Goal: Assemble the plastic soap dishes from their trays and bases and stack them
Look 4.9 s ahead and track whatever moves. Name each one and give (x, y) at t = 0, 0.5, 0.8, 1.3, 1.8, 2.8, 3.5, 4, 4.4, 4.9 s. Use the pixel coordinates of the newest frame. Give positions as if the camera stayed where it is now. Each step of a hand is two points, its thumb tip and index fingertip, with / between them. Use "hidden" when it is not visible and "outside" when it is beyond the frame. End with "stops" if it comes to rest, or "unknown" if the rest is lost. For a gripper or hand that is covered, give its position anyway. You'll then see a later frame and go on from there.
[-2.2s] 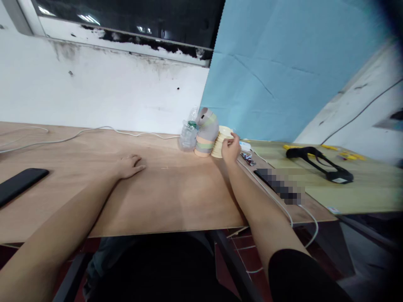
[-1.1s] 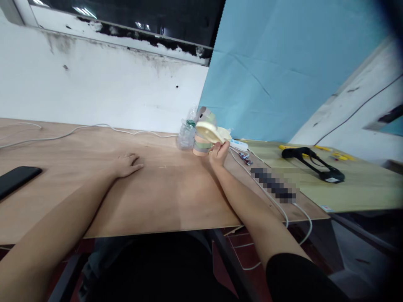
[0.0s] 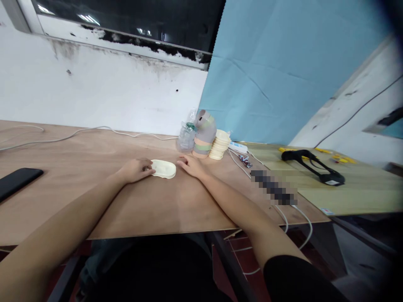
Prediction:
cream soap dish base: (162, 169) (158, 171) (158, 170) (167, 176) (167, 176) (166, 176) stops
gray slotted soap tray: (205, 121) (202, 120) (197, 113) (168, 158) (164, 162) (171, 162) (165, 165) stops
left hand: (155, 172)/(153, 171) (154, 172)/(154, 163) (155, 172)/(155, 163) (163, 172)/(155, 149) (154, 159)/(153, 150) (159, 181)/(160, 153) (160, 173)/(154, 149) (158, 179)/(157, 157) stops
right hand: (179, 161)/(179, 157) (199, 123)/(203, 114) (197, 118)/(199, 114) (189, 155)/(184, 161) (181, 163)/(180, 154) (173, 173)/(173, 159) (169, 177)/(166, 163) (168, 182)/(165, 163) (168, 180)/(165, 160) (177, 150)/(181, 142)

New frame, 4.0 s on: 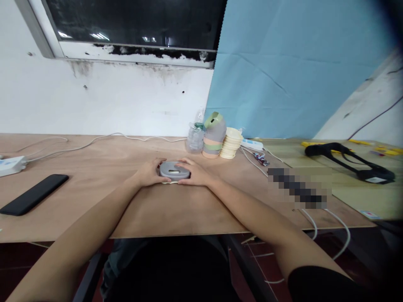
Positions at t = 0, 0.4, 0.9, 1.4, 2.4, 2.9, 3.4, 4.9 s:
clear plastic lid: (196, 136) (196, 136) (196, 136) (195, 135) (194, 144) (189, 148) (183, 147) (173, 166)
left hand: (169, 181)/(166, 160) (168, 181)/(165, 160) (167, 180)/(166, 162) (168, 180)/(167, 162) (116, 145)/(133, 147) unknown
right hand: (179, 184)/(174, 165) (178, 181)/(174, 162) (187, 151)/(190, 143) (191, 134)/(198, 126) (198, 148)/(199, 154) (195, 152)/(195, 156) (197, 149)/(195, 156) (185, 161)/(194, 174)

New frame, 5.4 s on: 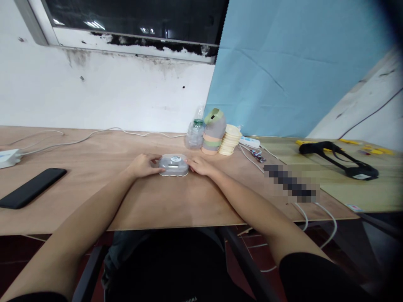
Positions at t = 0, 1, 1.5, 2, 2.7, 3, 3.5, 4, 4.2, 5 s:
cream soap dish base: (173, 174) (156, 159) (144, 154) (130, 149) (125, 153) stops
gray slotted soap tray: (173, 167) (155, 155) (144, 149) (129, 145) (124, 147) stops
clear plastic lid: (173, 161) (155, 151) (143, 145) (128, 141) (124, 143) stops
cream soap dish base: hidden hidden hidden (233, 130) (244, 125) (233, 128) (236, 128) (237, 132) (236, 132) (175, 155)
left hand: (164, 170)/(163, 158) (156, 160)/(149, 148) (142, 153)/(135, 146) (135, 148)/(124, 140) (152, 157)/(148, 152) (152, 159)/(150, 153) (154, 160)/(151, 155) (154, 161)/(151, 155) (154, 161)/(151, 156) (155, 157)/(153, 150)
right hand: (184, 159)/(193, 171) (183, 166)/(183, 167) (190, 157)/(190, 159) (234, 140)/(238, 135) (237, 139)/(239, 138) (233, 141)/(235, 140) (236, 140)/(239, 138) (239, 141)/(241, 140) (239, 141)/(241, 141) (185, 152)/(186, 153)

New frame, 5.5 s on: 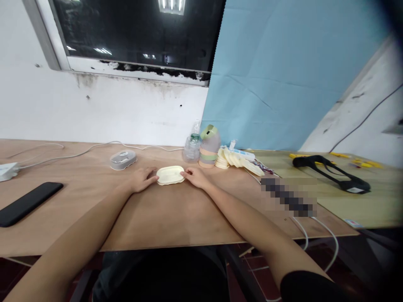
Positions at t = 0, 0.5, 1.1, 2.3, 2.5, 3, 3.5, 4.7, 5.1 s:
cream soap dish base: (170, 175) (168, 178) (167, 177) (167, 183) (164, 187) (167, 185) stops
green slotted soap tray: (208, 132) (208, 132) (200, 123) (167, 173) (165, 179) stops
clear plastic lid: hidden hidden hidden (191, 150) (191, 150) (191, 150) (191, 150) (164, 168) (165, 168)
left hand: (157, 177)/(157, 169) (162, 185)/(161, 176) (162, 181)/(160, 166) (160, 172)/(159, 162) (160, 173)/(158, 166) (164, 182)/(162, 169) (163, 182)/(159, 169) (162, 178)/(159, 159) (163, 179)/(157, 160)
right hand: (181, 172)/(186, 178) (210, 138)/(212, 132) (205, 135)/(204, 134) (178, 168)/(177, 174) (176, 169)/(178, 177) (175, 167)/(180, 175) (189, 158)/(192, 149) (181, 171)/(181, 168) (179, 169)/(183, 176)

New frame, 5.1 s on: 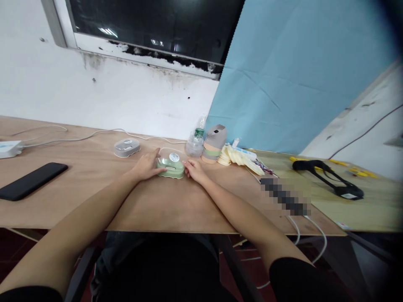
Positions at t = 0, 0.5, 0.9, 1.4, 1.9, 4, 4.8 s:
cream soap dish base: (171, 176) (170, 176) (172, 176) (171, 176) (170, 176) (131, 146) (133, 146)
green slotted soap tray: (171, 169) (170, 169) (171, 169) (171, 169) (170, 169) (126, 142) (128, 142)
clear plastic lid: (171, 158) (171, 163) (172, 163) (172, 163) (171, 164) (126, 137) (128, 137)
cream soap dish base: (255, 168) (255, 168) (255, 168) (255, 168) (255, 168) (255, 166) (259, 160)
left hand: (166, 169)/(162, 150) (165, 174)/(162, 156) (166, 174)/(164, 158) (165, 178)/(163, 155) (165, 179)/(163, 155) (126, 142)/(108, 138) (129, 146)/(114, 136)
right hand: (183, 160)/(186, 168) (181, 163)/(186, 172) (183, 163)/(187, 171) (182, 162)/(187, 171) (183, 162)/(187, 172) (248, 162)/(253, 161) (247, 161)/(250, 160)

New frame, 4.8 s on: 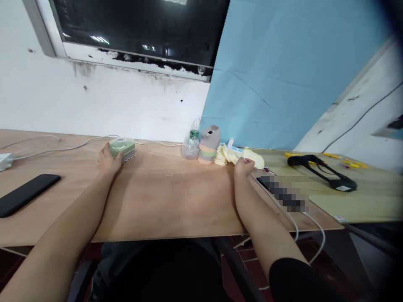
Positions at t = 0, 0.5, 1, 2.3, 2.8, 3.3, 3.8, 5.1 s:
cream soap dish base: (127, 152) (126, 152) (118, 155) stops
cream soap dish base: (254, 159) (248, 141) (204, 154) (168, 176) (168, 176) (169, 176) (174, 181) (173, 181)
clear plastic lid: (190, 148) (190, 148) (190, 148) (189, 148) (189, 148) (183, 143) (169, 164) (177, 162)
left hand: (123, 152)/(107, 143) (123, 151)/(105, 143) (144, 156)/(139, 141) (155, 173)/(162, 165) (156, 176)/(162, 168) (158, 175)/(160, 167) (158, 173)/(161, 167) (162, 177)/(162, 170)
right hand: (242, 159)/(245, 159) (241, 152)/(242, 153) (211, 157)/(210, 157) (193, 150)/(193, 144) (192, 147)/(192, 144) (189, 153)/(192, 153) (179, 169)/(181, 164) (205, 138)/(203, 135)

